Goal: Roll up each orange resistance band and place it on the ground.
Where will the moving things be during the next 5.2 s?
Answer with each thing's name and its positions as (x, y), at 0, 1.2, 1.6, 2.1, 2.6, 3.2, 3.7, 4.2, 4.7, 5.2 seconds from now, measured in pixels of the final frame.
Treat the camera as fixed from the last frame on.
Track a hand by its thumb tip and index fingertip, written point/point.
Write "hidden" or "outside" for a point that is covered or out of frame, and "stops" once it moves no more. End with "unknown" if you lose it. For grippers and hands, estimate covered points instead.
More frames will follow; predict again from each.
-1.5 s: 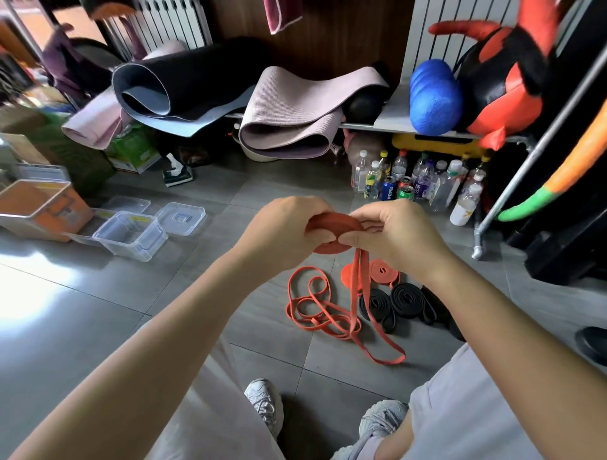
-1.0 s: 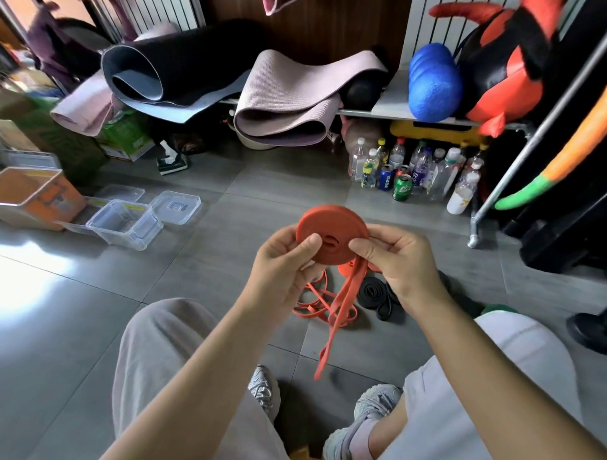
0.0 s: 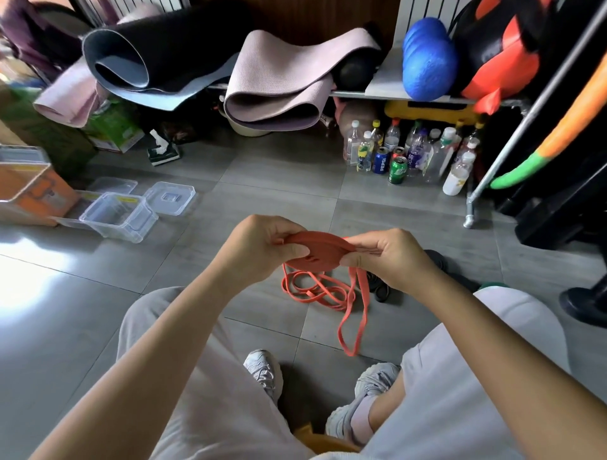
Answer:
orange resistance band: (320, 251) (328, 254) (325, 259) (328, 252) (325, 261) (319, 261) (297, 216) (247, 199) (266, 219) (280, 202)
left hand: (303, 250)/(311, 238) (328, 252)/(331, 240) (316, 255)/(316, 229) (316, 245)/(324, 236) (323, 251)/(330, 231) (318, 256)/(320, 246) (279, 210)/(282, 199) (230, 188)/(228, 183) (259, 208)/(259, 201) (271, 191)/(272, 179)
right hand: (335, 262)/(329, 243) (343, 265)/(340, 251) (336, 263)/(335, 252) (340, 257)/(335, 241) (328, 262)/(323, 251) (334, 263)/(323, 246) (352, 320)/(351, 316) (362, 292)/(364, 288) (364, 295)/(371, 292) (327, 287)/(331, 252)

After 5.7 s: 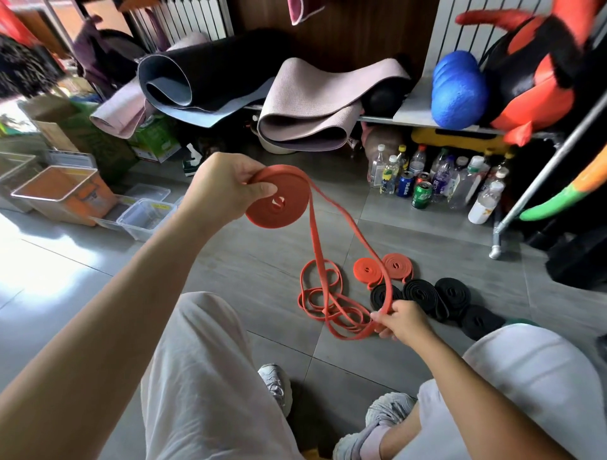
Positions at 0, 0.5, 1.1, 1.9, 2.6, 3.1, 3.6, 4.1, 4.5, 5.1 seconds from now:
orange resistance band: (280, 197) (305, 234) (316, 250) (327, 266) (334, 254) (333, 264) (335, 260) (337, 271) (334, 266) (338, 265)
left hand: (272, 188)/(276, 175) (299, 224)/(301, 214) (310, 242)/(315, 235) (316, 259)/(323, 233) (323, 252)/(317, 215) (319, 245)/(327, 237) (323, 253)/(319, 245) (337, 260)/(339, 249) (324, 257)/(331, 244) (325, 242)/(330, 234)
right hand: (372, 318)/(379, 321) (350, 291)/(365, 284) (330, 246)/(330, 234) (337, 266)/(335, 250) (356, 260)/(354, 242) (354, 272)/(353, 250) (360, 267)/(356, 251) (356, 271)/(350, 257) (359, 273)/(357, 256) (365, 258)/(364, 246)

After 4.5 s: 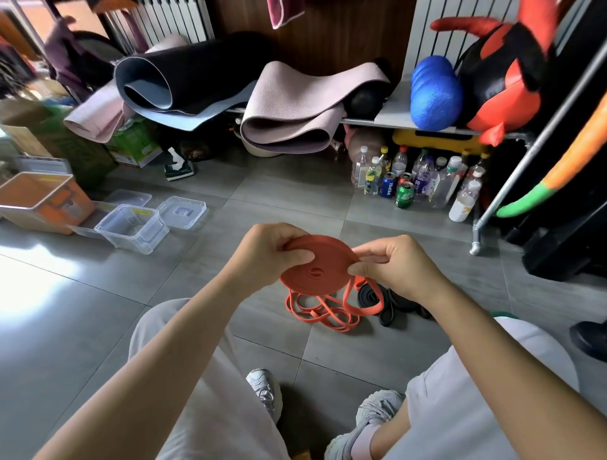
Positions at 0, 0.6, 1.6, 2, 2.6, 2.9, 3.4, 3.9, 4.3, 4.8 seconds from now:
orange resistance band: (319, 266) (323, 265) (327, 233) (339, 177) (351, 216) (344, 232) (336, 242) stops
orange resistance band: (322, 310) (322, 310) (322, 310) (322, 310) (322, 310) (322, 310) (322, 310) (322, 310) (318, 307) (316, 273)
left hand: (309, 257)/(316, 244) (310, 242)/(314, 234) (308, 220)/(317, 209) (330, 166)/(332, 160) (341, 212)/(339, 211) (332, 232)/(334, 224) (325, 244)/(325, 239) (335, 259)/(328, 239) (319, 290)/(317, 279) (314, 269)/(312, 268)
right hand: (344, 272)/(341, 255) (349, 257)/(348, 245) (361, 236)/(358, 218) (360, 183)/(360, 179) (361, 223)/(362, 222) (353, 240)/(353, 241) (343, 251)/(351, 251) (348, 253)/(353, 248) (328, 289)/(331, 289) (329, 253)/(326, 248)

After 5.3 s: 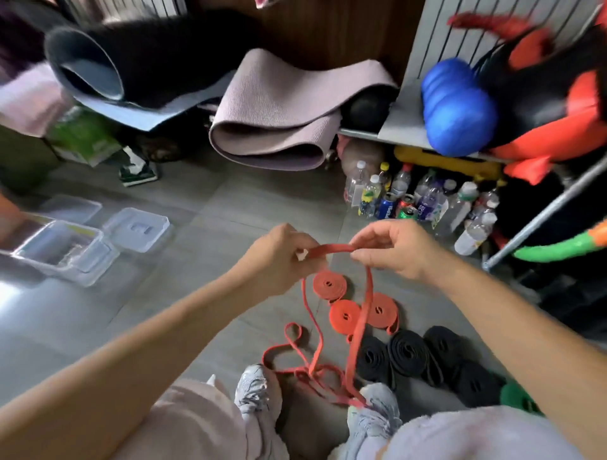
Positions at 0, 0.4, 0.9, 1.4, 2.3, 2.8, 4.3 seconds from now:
orange resistance band: (332, 249) (336, 296) (341, 334) (374, 328) (351, 329) (352, 312) (359, 311)
left hand: (327, 260)/(321, 259) (342, 296)/(347, 281) (336, 353)/(342, 295) (365, 339)/(368, 333) (339, 331)/(345, 320) (348, 318)/(353, 295) (344, 312)/(358, 301)
right hand: (351, 262)/(351, 251) (322, 326)/(334, 318) (343, 340)/(338, 332) (373, 339)/(369, 330) (349, 337)/(345, 325) (349, 326)/(345, 313) (359, 323)/(356, 305)

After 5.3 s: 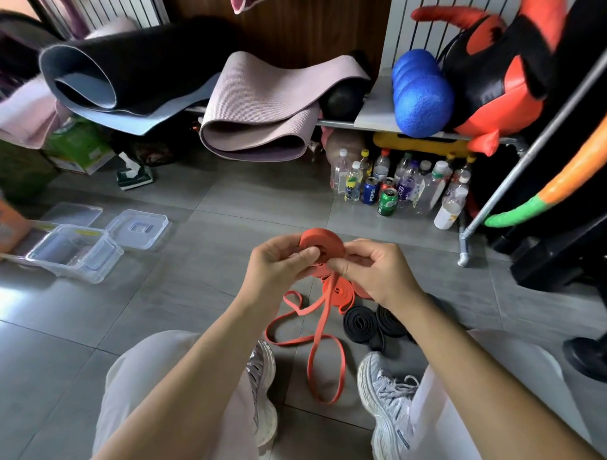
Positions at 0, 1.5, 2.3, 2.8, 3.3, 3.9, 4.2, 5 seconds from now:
orange resistance band: (322, 247) (307, 261) (318, 272) (317, 260) (317, 265) (322, 276) (313, 267) (239, 151)
left hand: (316, 252)/(320, 239) (307, 264)/(309, 252) (309, 269)/(319, 259) (309, 256)/(307, 233) (306, 263)/(310, 250) (321, 283)/(323, 257) (307, 267)/(311, 253) (224, 147)/(221, 118)
right hand: (326, 263)/(327, 252) (314, 278)/(312, 264) (321, 281)/(319, 264) (327, 274)/(323, 261) (327, 277)/(325, 258) (330, 284)/(328, 274) (324, 289)/(325, 273) (319, 191)/(315, 197)

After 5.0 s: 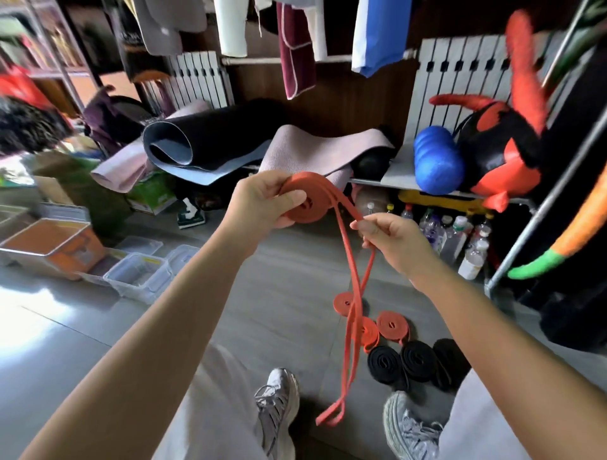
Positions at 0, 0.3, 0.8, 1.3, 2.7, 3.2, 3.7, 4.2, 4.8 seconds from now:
orange resistance band: (308, 197) (317, 235) (339, 286) (349, 313) (351, 331) (353, 335) (355, 314) (358, 331) (361, 322)
left hand: (301, 194)/(302, 179) (313, 235)/(320, 222) (332, 284)/(335, 275) (337, 298)/(342, 294) (346, 320)/(348, 312) (351, 335)/(361, 307) (345, 316)/(345, 303) (347, 323)/(353, 305) (351, 325)/(347, 307)
right hand: (355, 224)/(351, 228) (334, 251)/(329, 230) (349, 290)/(348, 281) (355, 318)/(357, 305) (358, 346)/(356, 326) (358, 342)/(356, 330) (370, 338)/(369, 316) (365, 335)/(360, 320) (382, 337)/(383, 319)

